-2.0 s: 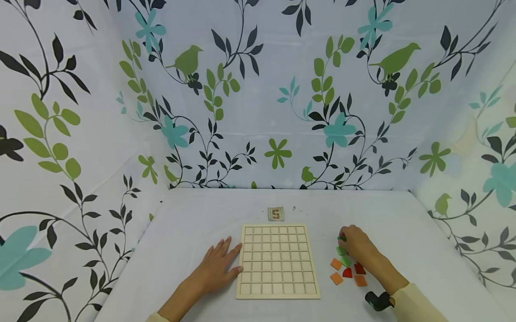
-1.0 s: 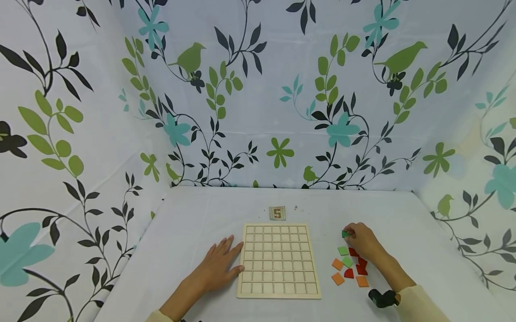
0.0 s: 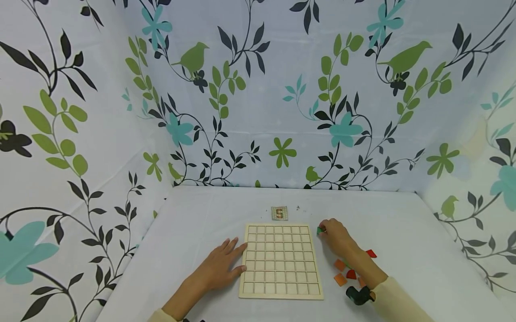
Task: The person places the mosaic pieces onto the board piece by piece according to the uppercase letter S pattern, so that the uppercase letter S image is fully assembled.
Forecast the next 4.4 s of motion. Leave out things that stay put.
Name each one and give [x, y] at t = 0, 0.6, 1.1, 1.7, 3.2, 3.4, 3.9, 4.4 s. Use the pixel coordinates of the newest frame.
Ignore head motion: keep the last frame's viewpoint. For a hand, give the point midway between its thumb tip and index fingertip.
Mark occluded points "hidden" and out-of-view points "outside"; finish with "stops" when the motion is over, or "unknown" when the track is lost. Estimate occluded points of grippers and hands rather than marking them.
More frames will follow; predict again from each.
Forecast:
dark green quarter-circle tile: [320, 231] [291, 238] stops
light green square tile: [346, 252] [346, 252] [346, 252] hidden [338, 243] [334, 239] [322, 233] [301, 227]
right hand: [315, 232] [286, 238] [283, 240] [305, 238] [330, 242] [327, 239] [314, 234] [294, 227]

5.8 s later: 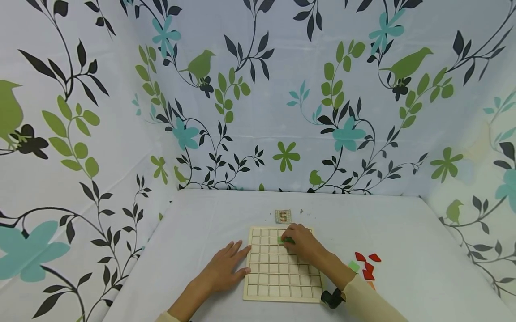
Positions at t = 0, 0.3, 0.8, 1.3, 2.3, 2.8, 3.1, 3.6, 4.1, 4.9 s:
red quarter-circle tile: hidden hidden [359, 255] [358, 250] [349, 252] [349, 248] [348, 251] [340, 244] [324, 231] [277, 236]
right hand: [279, 243] [305, 239] [350, 255] [345, 253] [341, 251] [337, 250] [338, 251] [332, 245] [317, 232] [271, 238]

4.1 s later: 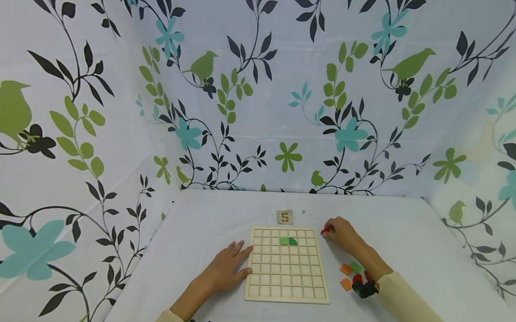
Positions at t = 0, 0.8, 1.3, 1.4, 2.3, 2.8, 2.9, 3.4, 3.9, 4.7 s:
red quarter-circle tile: [326, 232] [279, 236] [275, 240] stops
light green square tile: [356, 267] [356, 267] [356, 267] [356, 267] [356, 267] [355, 265] [355, 264] [353, 262] [352, 255] [332, 237]
right hand: [319, 232] [273, 238] [270, 242] [270, 243] [317, 242] [342, 264] [342, 263] [346, 261] [344, 254] [324, 238]

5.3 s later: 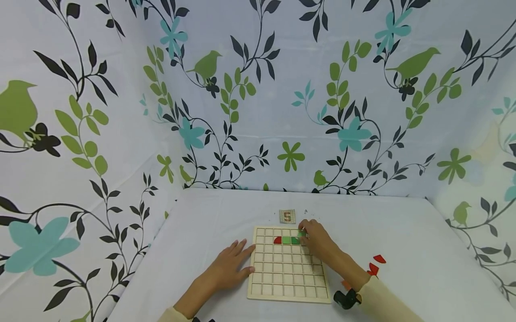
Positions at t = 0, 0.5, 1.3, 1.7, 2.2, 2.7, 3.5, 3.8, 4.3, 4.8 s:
light green square tile: [302, 233] [284, 243] [278, 248] stops
red quarter-circle tile: [379, 259] [379, 259] [379, 259] [379, 259] [379, 259] [379, 259] [379, 259] [379, 256] [376, 250] [358, 242]
right hand: [296, 235] [275, 247] [272, 251] [279, 248] [344, 241] [373, 253] [375, 255] [373, 256] [367, 251] [349, 244]

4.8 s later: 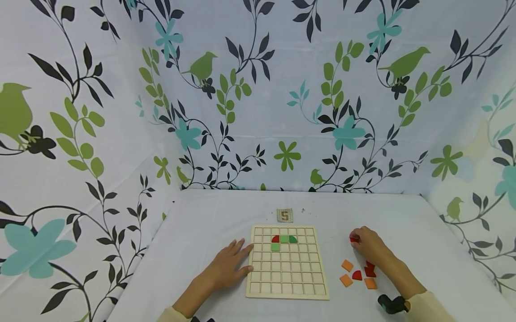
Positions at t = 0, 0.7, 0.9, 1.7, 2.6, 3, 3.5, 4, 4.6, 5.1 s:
red quarter-circle tile: [355, 239] [323, 235] [308, 237] [276, 254] stops
orange square tile: [347, 266] [347, 266] [347, 266] [347, 266] [347, 266] [347, 266] [346, 261] [345, 257] [341, 251] [334, 242]
right hand: [346, 241] [314, 239] [301, 242] [269, 257] [271, 256] [291, 250] [337, 259] [338, 256] [333, 252] [328, 242]

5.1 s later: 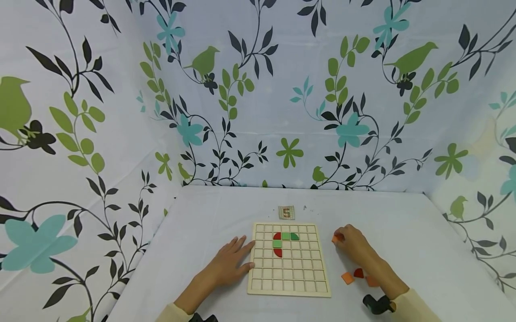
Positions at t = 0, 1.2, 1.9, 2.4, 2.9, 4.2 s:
orange square tile: [336, 240] [286, 253] stops
red quarter-circle tile: hidden hidden hidden hidden [371, 260] [364, 248]
right hand: [330, 240] [281, 255] [286, 254] [342, 246] [362, 257] [356, 249]

